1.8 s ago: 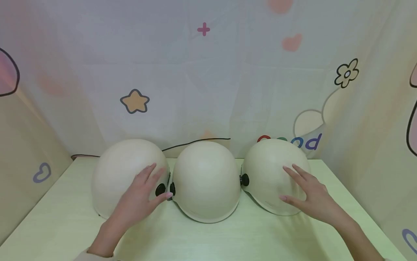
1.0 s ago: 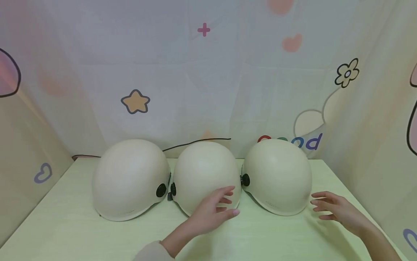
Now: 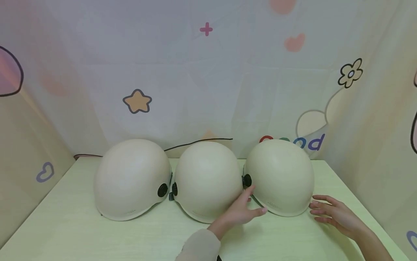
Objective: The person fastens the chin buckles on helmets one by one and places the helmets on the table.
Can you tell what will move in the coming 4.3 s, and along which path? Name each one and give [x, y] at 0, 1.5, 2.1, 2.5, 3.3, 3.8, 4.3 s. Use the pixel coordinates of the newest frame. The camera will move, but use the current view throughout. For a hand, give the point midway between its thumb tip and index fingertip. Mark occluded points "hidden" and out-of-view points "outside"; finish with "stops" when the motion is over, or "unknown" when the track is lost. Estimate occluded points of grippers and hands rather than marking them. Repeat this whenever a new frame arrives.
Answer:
left hand: [259, 191] [268, 187] [262, 183] [260, 181] [260, 174] [257, 173] [259, 176]
right hand: [311, 195] [313, 191] [313, 180] [310, 177] [305, 175] [296, 183] [297, 187]

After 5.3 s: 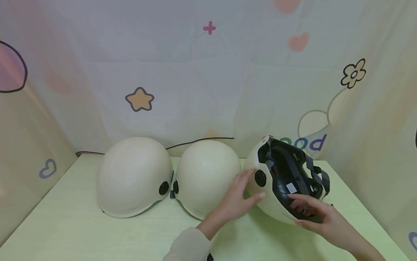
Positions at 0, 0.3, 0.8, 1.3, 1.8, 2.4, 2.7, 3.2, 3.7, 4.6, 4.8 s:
cream helmet with chin strap: [285, 181] [286, 184] [288, 185] stops
right hand: [288, 203] [284, 210] [279, 214] [304, 192] [320, 166] [321, 169] [327, 169] [321, 178] [313, 180] [321, 215] [322, 206]

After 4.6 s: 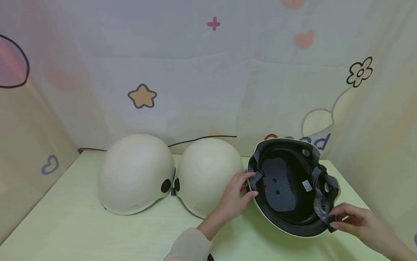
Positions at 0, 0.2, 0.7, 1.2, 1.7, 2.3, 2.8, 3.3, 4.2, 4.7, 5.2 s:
right hand: [324, 215] [326, 206] [310, 195] [307, 200] [304, 199] [309, 206] [308, 208] stops

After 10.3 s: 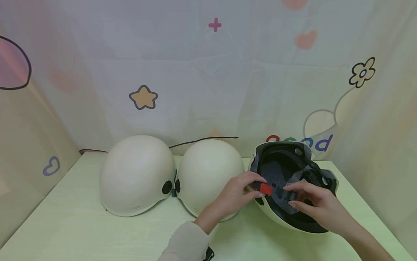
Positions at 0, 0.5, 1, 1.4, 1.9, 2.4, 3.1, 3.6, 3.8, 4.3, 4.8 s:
left hand: [263, 185] [265, 183] [266, 185] [268, 186] [266, 184] [267, 184] [269, 182] [270, 181] [271, 182] [272, 182] [255, 184]

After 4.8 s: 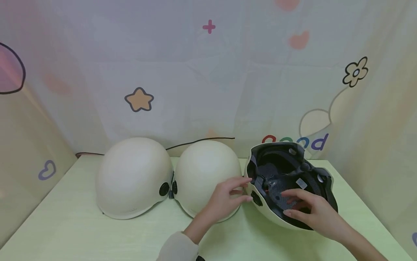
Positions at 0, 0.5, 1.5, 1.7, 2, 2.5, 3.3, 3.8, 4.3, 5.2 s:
cream helmet with chin strap: [291, 187] [291, 186] [284, 182] [287, 182] [290, 182] [294, 183] [297, 182] [299, 184] [296, 184] [294, 187]
left hand: [251, 184] [251, 192] [257, 189] [256, 187] [256, 187] [256, 188] [256, 191] [261, 193] [258, 187] [261, 188]
right hand: [280, 200] [279, 214] [291, 186] [299, 175] [307, 173] [316, 178] [321, 179] [329, 180] [332, 180] [324, 195]

